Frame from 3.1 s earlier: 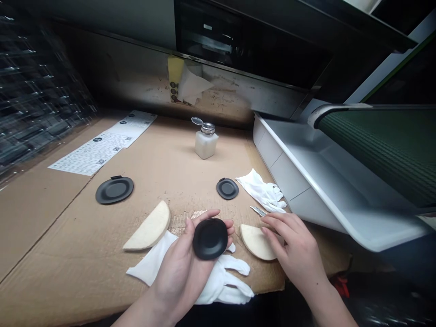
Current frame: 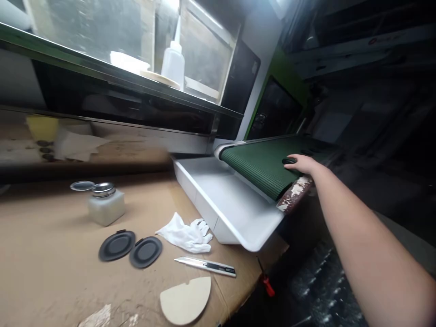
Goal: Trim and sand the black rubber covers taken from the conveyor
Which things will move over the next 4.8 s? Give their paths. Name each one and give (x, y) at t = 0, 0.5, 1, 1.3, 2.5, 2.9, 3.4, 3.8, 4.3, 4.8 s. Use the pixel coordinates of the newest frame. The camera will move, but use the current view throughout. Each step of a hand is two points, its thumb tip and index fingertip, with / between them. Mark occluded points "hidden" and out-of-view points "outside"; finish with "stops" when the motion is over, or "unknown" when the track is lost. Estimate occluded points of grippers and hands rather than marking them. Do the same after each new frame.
black rubber cover: (290, 162) (256, 205) outside outside outside outside outside outside outside outside
white cotton glove: (186, 233) (186, 233) (186, 233) (170, 241) (181, 241) (181, 243) (144, 301) (146, 296) (150, 295) (121, 292)

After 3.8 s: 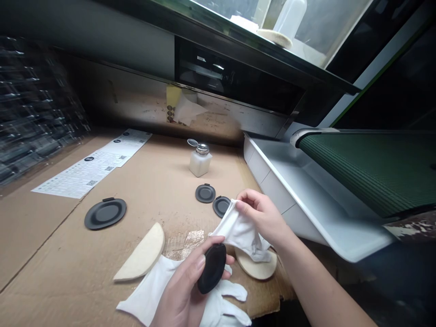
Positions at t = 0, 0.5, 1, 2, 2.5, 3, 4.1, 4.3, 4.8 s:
black rubber cover: (212, 268) (213, 268) (212, 269) (214, 265) (214, 270) (216, 266) (211, 261) stops
semicircular beige sanding pad: (257, 264) (257, 264) (257, 264) (257, 264) (257, 264) (257, 264) (257, 264) (257, 264) (259, 242)
white cotton glove: (242, 233) (246, 233) (226, 220) (290, 201) (219, 230) (222, 232) (262, 201) (259, 202) (261, 209)
left hand: (203, 253)/(221, 239) (204, 254)/(223, 241) (202, 252)/(221, 239) (204, 245)/(221, 237) (208, 250)/(219, 252) (210, 248)/(226, 251) (201, 242)/(216, 235) (198, 239)/(217, 234) (195, 241)/(214, 236)
right hand: (236, 202)/(239, 207) (238, 203)/(239, 209) (231, 234)/(223, 234) (310, 192)/(311, 189) (216, 242)/(212, 247) (222, 242)/(220, 249) (244, 198)/(244, 202) (252, 208)/(247, 202) (264, 254)/(252, 236)

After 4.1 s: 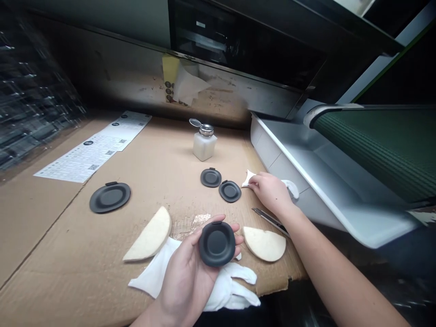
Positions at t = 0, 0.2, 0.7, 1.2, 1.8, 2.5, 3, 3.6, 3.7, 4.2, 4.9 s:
semicircular beige sanding pad: (264, 243) (264, 243) (268, 225) (229, 232) (238, 247) (241, 248) (238, 233) (239, 251) (225, 265) (219, 264) (225, 259)
right hand: (250, 182)/(250, 186) (259, 192)/(254, 186) (273, 237)/(260, 219) (238, 238)/(228, 230) (240, 241)/(228, 233) (246, 246)/(233, 238) (243, 234)/(232, 226) (249, 256)/(235, 251) (237, 263)/(224, 256) (230, 269)/(218, 260) (226, 255)/(215, 255)

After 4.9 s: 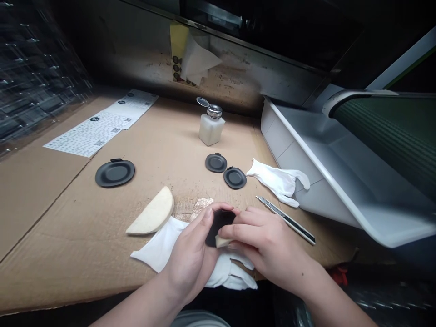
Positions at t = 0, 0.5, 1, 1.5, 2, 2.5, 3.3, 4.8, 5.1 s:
black rubber cover: (220, 227) (216, 225) (216, 227) (216, 222) (211, 230) (218, 225) (217, 222) (219, 225) (219, 226)
semicircular beige sanding pad: (225, 241) (240, 220) (248, 204) (201, 232) (208, 212) (250, 229) (203, 234) (219, 239) (233, 215)
left hand: (211, 209)/(230, 207) (197, 203)/(224, 200) (198, 206)/(222, 202) (191, 202)/(223, 204) (193, 203)/(223, 204) (198, 202)/(228, 199) (195, 202)/(226, 201) (200, 203)/(228, 203) (202, 204)/(227, 205)
right hand: (227, 237)/(215, 236) (247, 228)/(243, 212) (237, 208)/(235, 194) (208, 242)/(198, 224) (216, 227)/(205, 218) (247, 231)/(241, 221) (215, 245)/(206, 229) (230, 249)/(223, 235) (240, 228)/(234, 213)

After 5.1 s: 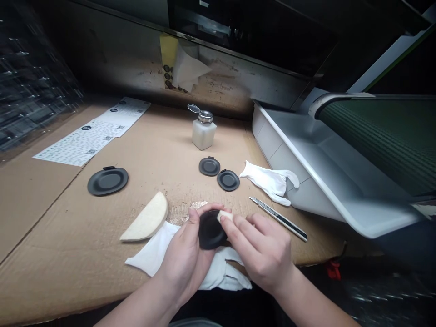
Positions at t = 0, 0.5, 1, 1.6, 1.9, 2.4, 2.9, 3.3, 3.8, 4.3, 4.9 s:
black rubber cover: (213, 229) (211, 228) (212, 227) (224, 239) (227, 243) (228, 244) (227, 243) (227, 242) (226, 242) (226, 241) (213, 235)
semicircular beige sanding pad: (227, 218) (254, 229) stops
silver utility knife: (279, 219) (279, 219) (275, 204) (274, 228) (281, 240) (283, 238) (283, 239) (283, 239) (283, 230) (275, 211) (279, 212)
left hand: (195, 208)/(220, 208) (191, 207)/(218, 204) (191, 208)/(214, 201) (239, 257)/(234, 215) (247, 260)/(241, 219) (249, 258)/(244, 217) (250, 258)/(245, 219) (250, 258)/(245, 218) (250, 256)/(242, 217) (249, 255)/(239, 217) (198, 210)/(224, 214)
right hand: (233, 230)/(226, 216) (254, 230)/(252, 214) (274, 208)/(273, 201) (284, 232)/(268, 223) (294, 246)/(282, 241) (292, 242)/(275, 236) (292, 245)/(275, 236) (294, 246)/(275, 235) (297, 234)/(281, 226) (274, 212)/(269, 210) (234, 215)/(227, 210)

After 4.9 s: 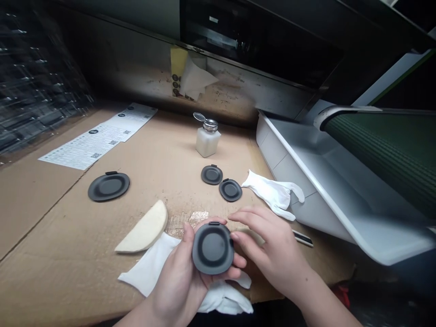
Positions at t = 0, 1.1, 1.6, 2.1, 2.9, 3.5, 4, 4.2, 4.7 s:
black rubber cover: (213, 248) (143, 182) stops
black rubber cover: hidden outside outside outside (212, 246) (211, 239) stops
semicircular beige sanding pad: (260, 243) (260, 243) (260, 243) (260, 243) (257, 239) (227, 230) (250, 228) (232, 255) (216, 262)
left hand: (199, 222)/(226, 227) (201, 223)/(212, 217) unknown
right hand: (237, 231)/(229, 224) (279, 115)/(279, 122) outside outside (264, 247)/(251, 228) (234, 241)/(225, 230) (249, 231)/(239, 222) (238, 259)/(225, 254) (225, 267)/(212, 260)

